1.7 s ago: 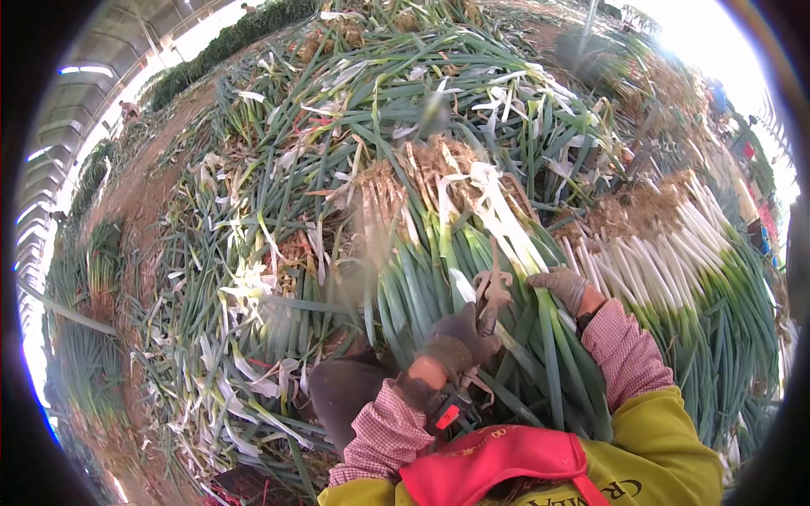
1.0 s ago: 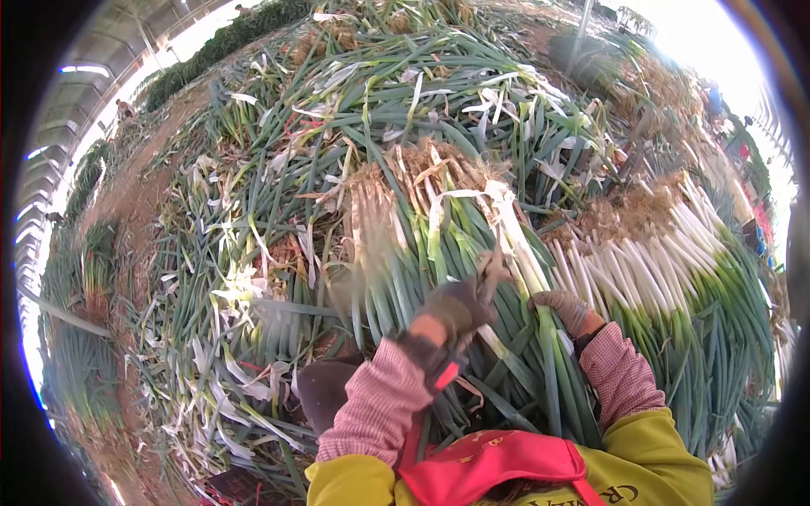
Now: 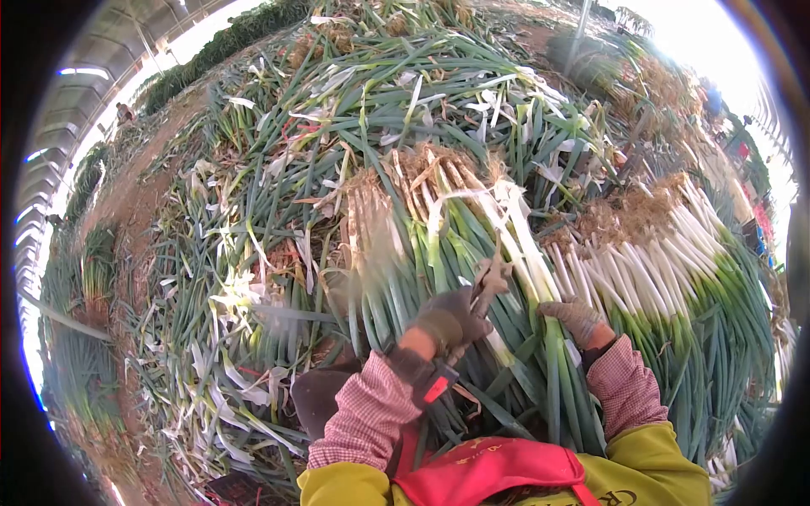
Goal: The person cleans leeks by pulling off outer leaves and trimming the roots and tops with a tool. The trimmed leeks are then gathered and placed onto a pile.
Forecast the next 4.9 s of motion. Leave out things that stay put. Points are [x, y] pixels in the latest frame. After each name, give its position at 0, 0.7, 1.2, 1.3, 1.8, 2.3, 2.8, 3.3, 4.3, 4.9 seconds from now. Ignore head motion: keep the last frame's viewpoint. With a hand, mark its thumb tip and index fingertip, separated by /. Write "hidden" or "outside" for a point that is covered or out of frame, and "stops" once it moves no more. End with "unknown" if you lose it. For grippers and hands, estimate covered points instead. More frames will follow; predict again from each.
metal air-gun peeling tool: [490, 280] [445, 286] [430, 285] [443, 305] [464, 327] [462, 298] [461, 296] [466, 366] [485, 362] [461, 369]
bunch of leeks: [547, 304] [477, 232] [451, 241] [468, 252] [530, 321] [539, 332] [541, 338] [567, 354] [539, 394] [533, 394]
left hand: [488, 328]/[469, 303] [445, 329]/[429, 311] [439, 331]/[419, 313] [446, 355]/[427, 335] [471, 377]/[451, 354] [472, 344]/[453, 326] [466, 344]/[451, 320] [472, 431]/[454, 392] [487, 414]/[463, 385] [451, 413]/[443, 384]
right hand: [542, 307]/[542, 310] [467, 229]/[472, 223] [437, 243]/[450, 235] [454, 251]/[460, 251] [527, 324]/[523, 333] [535, 335]/[522, 341] [538, 336]/[521, 342] [562, 359]/[550, 349] [538, 420]/[553, 389] [533, 420]/[551, 388]

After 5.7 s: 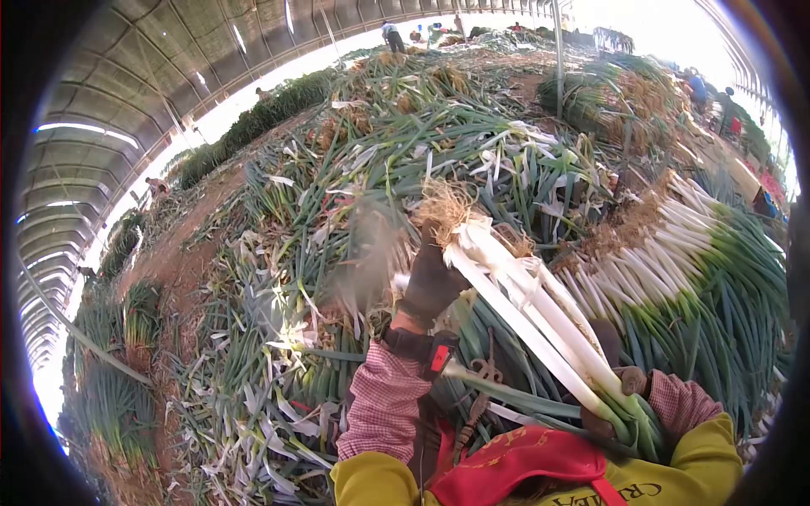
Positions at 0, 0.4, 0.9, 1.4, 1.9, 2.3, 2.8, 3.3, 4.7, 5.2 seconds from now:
metal air-gun peeling tool: [483, 383] [483, 383] [483, 383] [483, 383] [483, 383] [483, 383] [483, 383] [483, 383] [447, 343] [463, 350]
bunch of leeks: [600, 385] [573, 395] [580, 407] [584, 401] [577, 392] [568, 395] [576, 401] [661, 352] hidden hidden
left hand: [484, 272]/[460, 223] [365, 263]/[356, 242] [335, 314]/[320, 277] [361, 269]/[338, 237] [392, 255]/[380, 241] [533, 335]/[529, 341] [370, 296]/[368, 284] [362, 281]/[367, 283] [461, 386]/[440, 361] [466, 376]/[451, 360]
right hand: [617, 404]/[586, 407] [586, 410]/[564, 409] [586, 413]/[566, 410] [590, 410]/[572, 403] [581, 408]/[561, 401] [570, 414]/[552, 403] [579, 415]/[559, 408] [664, 381]/[668, 350] [519, 262]/[514, 259] [502, 286]/[504, 278]

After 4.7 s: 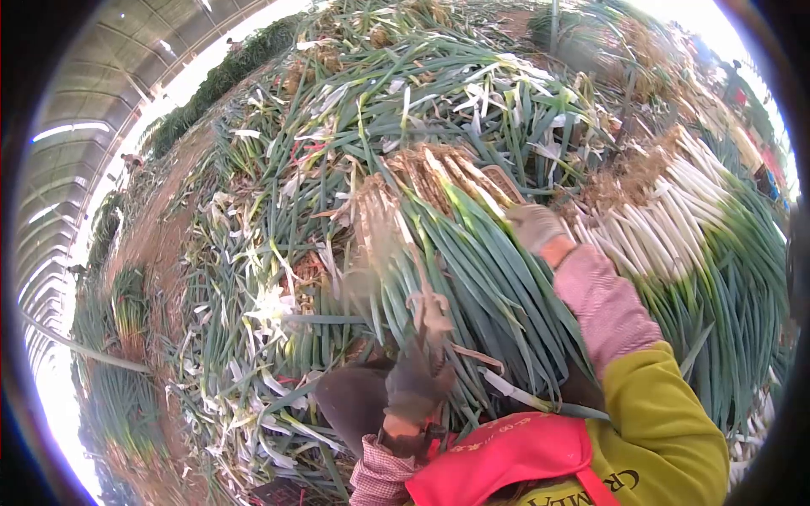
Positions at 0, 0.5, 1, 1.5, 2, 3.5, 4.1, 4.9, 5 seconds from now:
metal air-gun peeling tool: [430, 316] [450, 320] [441, 315] [433, 321] [409, 314] [432, 244] [407, 263] [407, 273] [413, 272]
bunch of leeks: hidden hidden hidden [453, 260] [468, 290] [474, 276] [452, 244] [431, 248] [437, 249]
left hand: [447, 369]/[423, 341] [453, 353]/[436, 334] [453, 348]/[427, 328] [452, 349]/[427, 331] [420, 356]/[393, 334] [438, 269]/[424, 261] [412, 291]/[402, 272] [411, 304]/[403, 300] [416, 302]/[409, 293]
right hand: [515, 221]/[509, 216] [494, 244]/[496, 233] [464, 251]/[463, 247] [458, 276]/[459, 263] [476, 319]/[478, 313] [472, 293]/[481, 275] [447, 259]/[448, 253] [420, 259]/[437, 247] [427, 259]/[441, 253]

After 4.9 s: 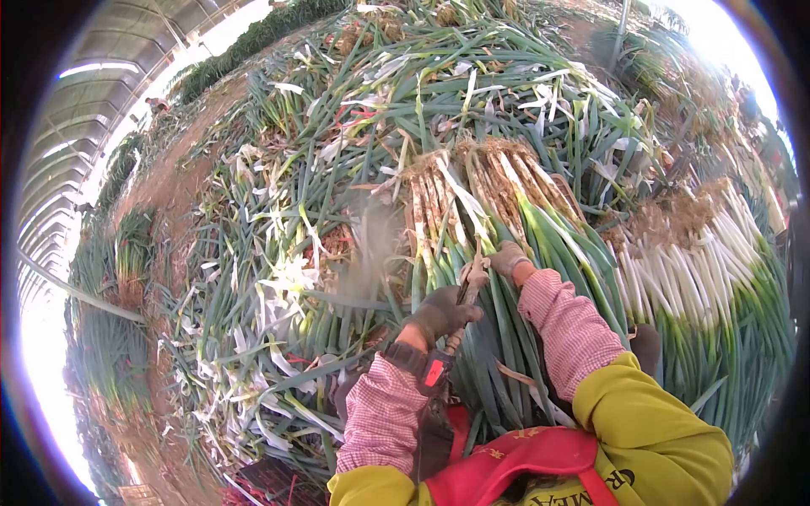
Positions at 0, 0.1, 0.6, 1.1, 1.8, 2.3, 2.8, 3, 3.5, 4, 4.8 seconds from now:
metal air-gun peeling tool: [473, 277] [477, 276] [490, 254] [489, 263] [491, 292] [467, 296] [464, 280] [457, 256] [459, 234] [466, 225] [448, 288]
bunch of leeks: [491, 250] [499, 253] [533, 285] [534, 293] [547, 277] [512, 260] [493, 253] [486, 248] [493, 276] [510, 288] [574, 266]
left hand: [478, 314]/[464, 306] [481, 311]/[469, 299] [499, 288]/[481, 279] [497, 287]/[484, 271] [491, 343]/[483, 317] [467, 336]/[451, 317] [463, 323]/[445, 306] [457, 291]/[440, 274] [463, 264]/[448, 253] [476, 252]/[457, 245] [453, 323]/[440, 297]
right hand: [479, 260]/[496, 250] [489, 262]/[500, 257] [531, 289]/[531, 287] [531, 299]/[533, 294] [554, 279]/[534, 273] [496, 261]/[496, 255] [478, 255]/[485, 256] [472, 251]/[486, 245] [480, 288]/[500, 278] [498, 303]/[505, 298] [566, 269]/[553, 252]

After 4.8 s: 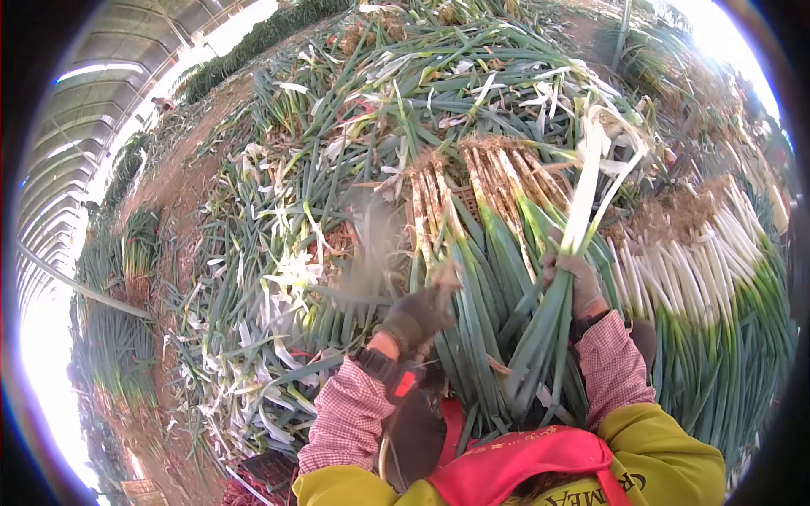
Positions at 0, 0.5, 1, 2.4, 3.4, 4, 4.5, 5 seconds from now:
metal air-gun peeling tool: [444, 281] [464, 289] [456, 291] [482, 273] [481, 313] [484, 221] [476, 244] [492, 316]
bunch of leeks: [567, 259] [485, 254] [480, 253] [509, 272] [510, 272] [516, 271] [519, 271] [544, 282]
left hand: [448, 315]/[437, 289] [461, 326]/[450, 307] [458, 331]/[444, 316] [485, 309]/[463, 290] [469, 357]/[465, 328] [485, 249]/[469, 236] [481, 263]/[469, 249] [486, 363]/[473, 335]
right hand: [558, 262]/[547, 246] [477, 266]/[473, 266] [467, 268]/[466, 267] [500, 288]/[514, 276] [502, 284]/[517, 273] [504, 287]/[521, 276] [508, 286]/[519, 273] [553, 289]/[540, 289]

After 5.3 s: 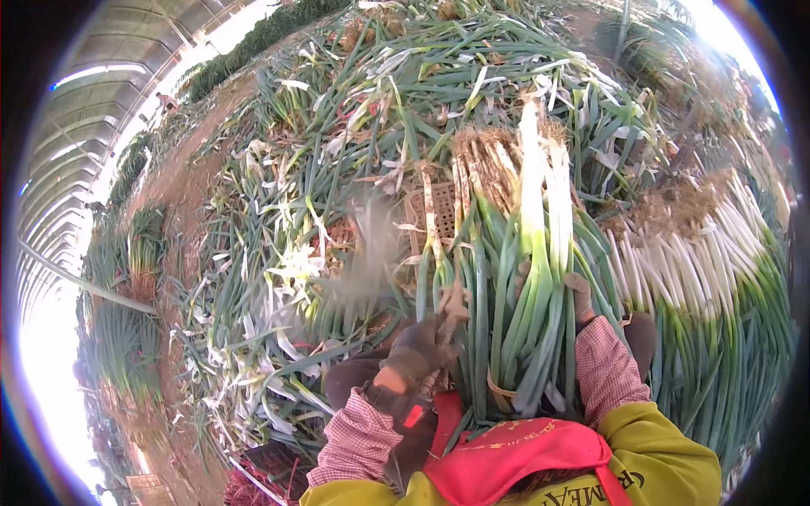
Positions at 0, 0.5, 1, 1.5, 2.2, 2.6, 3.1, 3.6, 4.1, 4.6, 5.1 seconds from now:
metal air-gun peeling tool: [453, 305] [446, 287] [458, 288] [454, 256] [451, 236] [458, 199] [451, 204] [435, 272] [438, 222] [445, 203] [403, 288]
bunch of leeks: [547, 268] [501, 253] [492, 256] [486, 248] [483, 245] [486, 243] [483, 243] [470, 246] [474, 246] [473, 250] [463, 241]
left hand: [456, 347]/[440, 320] [442, 327]/[439, 302] [445, 322]/[439, 303] [444, 283]/[443, 267] [449, 266]/[436, 255] [460, 224]/[443, 220] [452, 226]/[450, 215] [427, 312]/[422, 294] [437, 246]/[424, 235] [442, 225]/[435, 211] [392, 320]/[384, 304]
right hand: [568, 274]/[533, 259] [496, 253]/[482, 253] [484, 258]/[479, 257] [477, 250]/[473, 249] [474, 243]/[471, 247] [481, 243]/[479, 245] [475, 245]/[472, 246] [465, 247]/[454, 248] [468, 250]/[459, 246] [466, 253]/[460, 247] [452, 260]/[455, 257]

